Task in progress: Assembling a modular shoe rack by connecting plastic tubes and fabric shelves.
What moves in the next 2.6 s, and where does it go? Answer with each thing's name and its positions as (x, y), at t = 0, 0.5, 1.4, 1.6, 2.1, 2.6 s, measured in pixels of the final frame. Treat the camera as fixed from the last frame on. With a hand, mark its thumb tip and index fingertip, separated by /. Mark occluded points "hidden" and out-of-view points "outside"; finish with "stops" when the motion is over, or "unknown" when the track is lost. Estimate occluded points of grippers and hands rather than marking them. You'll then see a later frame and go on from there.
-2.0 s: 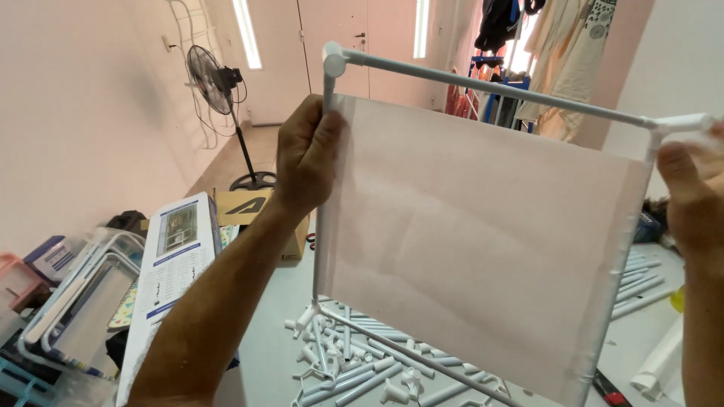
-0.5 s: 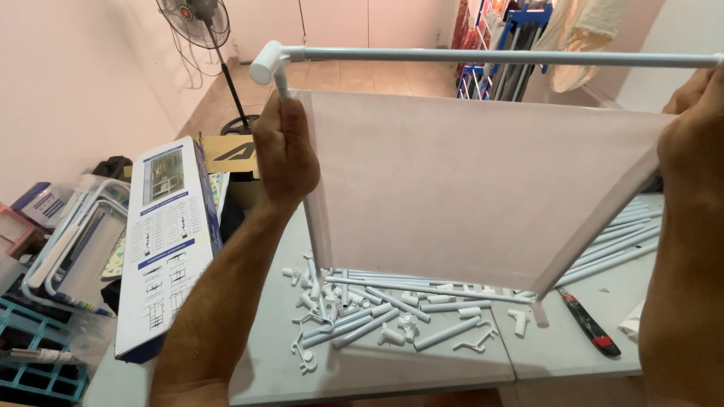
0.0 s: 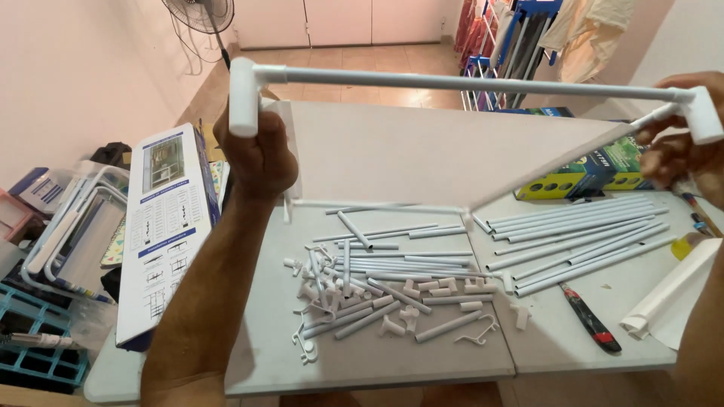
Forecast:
white fabric shelf with tube frame: (424, 153) (432, 154) (405, 217) (403, 214) (419, 199) (578, 129)
left hand: (266, 114)/(272, 112) (304, 221)/(297, 190) (338, 271)/(333, 246) (330, 265)/(322, 243) (342, 265)/(334, 237) (372, 307)/(380, 292)
right hand: (692, 97)/(665, 99) (574, 245)/(580, 225) (496, 275)/(505, 258) (507, 270)/(515, 259) (503, 273)/(501, 254) (583, 223)/(591, 207)

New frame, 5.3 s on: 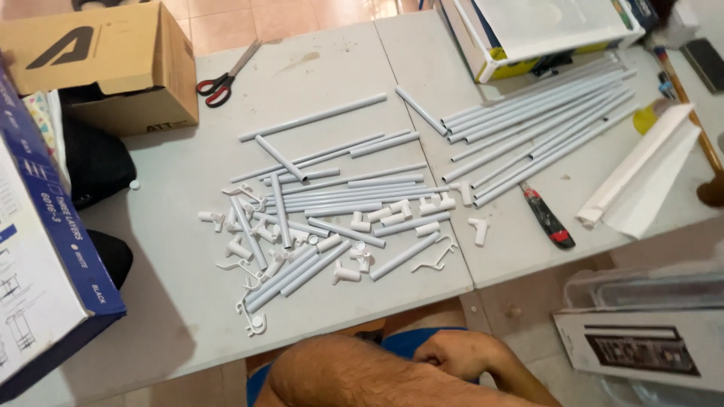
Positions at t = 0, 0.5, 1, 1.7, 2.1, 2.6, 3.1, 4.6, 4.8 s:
white fabric shelf with tube frame: (543, 17) outside outside outside outside (394, 209) (395, 198) outside outside
right hand: (430, 372)/(422, 372) (526, 49)/(517, 62) (557, 54)/(568, 34) (582, 61)/(602, 44) (552, 49)/(574, 31) (545, 71)/(566, 39) (538, 90)/(559, 44) (495, 102)/(499, 74) (495, 103)/(500, 75)

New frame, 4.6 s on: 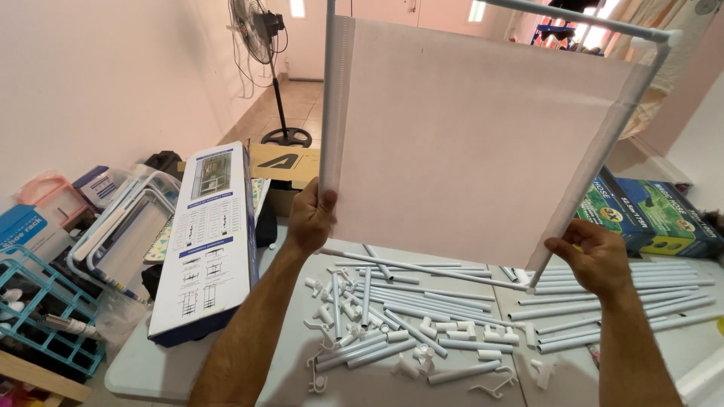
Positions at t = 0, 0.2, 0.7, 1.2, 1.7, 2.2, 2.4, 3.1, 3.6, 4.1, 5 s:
white fabric shelf with tube frame: (469, 141) (471, 142) (471, 143) (471, 144) (468, 153) (463, 158) (463, 160) (461, 158) (460, 160) (460, 161) (437, 196)
left hand: (334, 193)/(334, 198) (333, 192)/(334, 198) (335, 193)/(336, 198) (333, 192)/(332, 200) (337, 191)/(339, 199) (342, 195)/(344, 174) (342, 195)/(347, 178) (339, 195)/(349, 185) (350, 210)/(342, 175) (338, 196)/(343, 180) (350, 228)/(348, 214)
right hand: (548, 242)/(552, 227) (548, 243)/(553, 228) (550, 243)/(554, 229) (550, 244)/(555, 228) (553, 244)/(555, 232) (558, 243)/(557, 228) (556, 243)/(557, 230) (556, 241)/(556, 228) (556, 242)/(556, 229) (556, 241)/(555, 229) (547, 288)/(536, 276)

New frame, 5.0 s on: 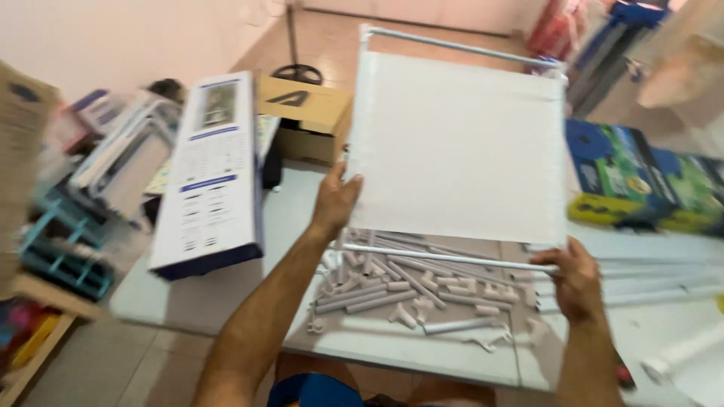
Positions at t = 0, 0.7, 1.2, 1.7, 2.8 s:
white fabric shelf with tube frame: (458, 147) (629, 150) (591, 157) hidden hidden
left hand: (360, 176)/(359, 161) (349, 300)/(355, 290) (357, 337)/(363, 326) (308, 296)/(312, 292) (325, 301)/(309, 279)
right hand: (561, 253)/(551, 240) (642, 251)/(631, 254) (601, 205)/(597, 205) (608, 276)/(599, 269) (391, 343)/(390, 341)

